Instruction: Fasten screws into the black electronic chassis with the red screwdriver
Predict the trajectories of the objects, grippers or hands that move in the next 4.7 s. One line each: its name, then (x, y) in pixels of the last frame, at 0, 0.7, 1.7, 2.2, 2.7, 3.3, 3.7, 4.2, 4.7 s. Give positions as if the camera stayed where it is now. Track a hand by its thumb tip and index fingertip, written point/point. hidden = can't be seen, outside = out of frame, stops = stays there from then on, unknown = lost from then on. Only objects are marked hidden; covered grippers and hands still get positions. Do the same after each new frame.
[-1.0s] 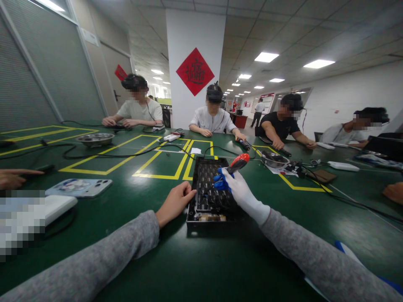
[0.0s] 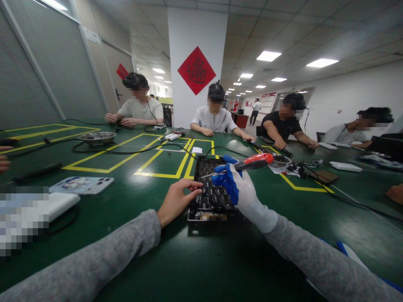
red and black screwdriver: (241, 166) (235, 169) (244, 168) (243, 168) (239, 169) (245, 168) (246, 175) (234, 162) (231, 162)
left hand: (201, 191)/(202, 186) (200, 193)/(204, 184) (192, 193)/(202, 187) (211, 187)/(217, 204) (209, 188)/(217, 209) (209, 189)/(220, 208) (195, 184)/(200, 171) (216, 191)/(214, 193) (220, 200)/(218, 200)
right hand: (233, 164)/(227, 158) (225, 173)/(220, 166) (241, 167)/(232, 169) (239, 169)/(231, 172) (236, 171)/(229, 172) (243, 169)/(234, 171) (247, 167)/(240, 172) (235, 163)/(228, 163) (232, 166)/(225, 164)

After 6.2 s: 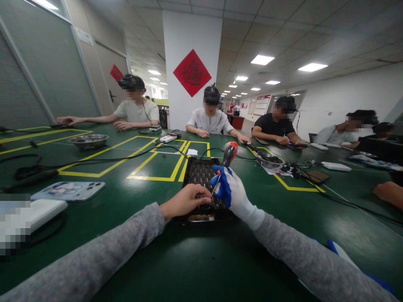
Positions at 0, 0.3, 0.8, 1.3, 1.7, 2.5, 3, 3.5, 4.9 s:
left hand: (212, 201)/(211, 203) (212, 201)/(211, 202) (212, 200)/(213, 203) (212, 197)/(212, 202) (204, 202)/(214, 202) (204, 200)/(212, 202) (204, 200)/(212, 202) (204, 201)/(213, 201) (205, 184)/(207, 207)

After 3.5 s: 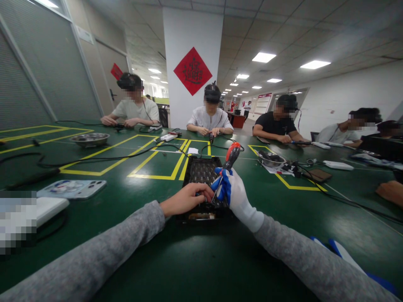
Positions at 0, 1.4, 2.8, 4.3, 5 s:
left hand: (204, 199)/(214, 200) (206, 183)/(208, 206) (214, 200)/(212, 200) (213, 200)/(213, 204) (214, 202)/(210, 201)

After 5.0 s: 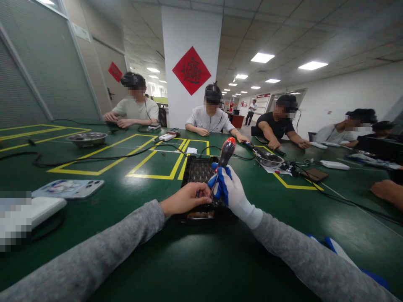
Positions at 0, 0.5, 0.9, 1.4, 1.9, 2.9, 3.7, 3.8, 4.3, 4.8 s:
red and black screwdriver: (222, 163) (222, 163) (222, 164) (224, 165) (224, 164) (225, 166) (235, 167) (235, 167) (233, 166) (225, 171)
left hand: (213, 201)/(209, 200) (212, 201)/(210, 202) (212, 201)/(209, 202) (212, 200)/(210, 202) (212, 200)/(210, 202) (205, 187)/(198, 189) (203, 193)/(203, 193) (203, 192)/(203, 194) (202, 189)/(200, 194) (201, 187)/(198, 194)
right hand: (223, 169)/(216, 168) (222, 170)/(215, 169) (221, 170)/(216, 170) (224, 169)/(216, 169) (224, 169)/(216, 168) (221, 170)/(220, 168) (234, 166)/(228, 166) (233, 167)/(228, 166) (230, 168)/(224, 164) (221, 178)/(216, 168)

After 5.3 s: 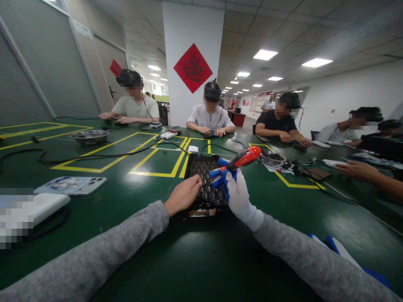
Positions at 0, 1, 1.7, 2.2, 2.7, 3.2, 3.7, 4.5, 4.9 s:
left hand: (202, 182)/(199, 189) (210, 189)/(213, 202) (213, 193)/(214, 206) (213, 192)/(213, 206) (219, 190)/(215, 197) (216, 184)/(215, 205) (216, 184)/(216, 205) (216, 200)/(217, 200) (218, 200)/(217, 202)
right hand: (228, 172)/(222, 163) (234, 169)/(225, 169) (230, 169)/(223, 171) (232, 169)/(225, 169) (232, 169)/(224, 169) (230, 169)/(224, 170) (232, 169)/(225, 169) (228, 169)/(223, 169) (227, 169)/(220, 171)

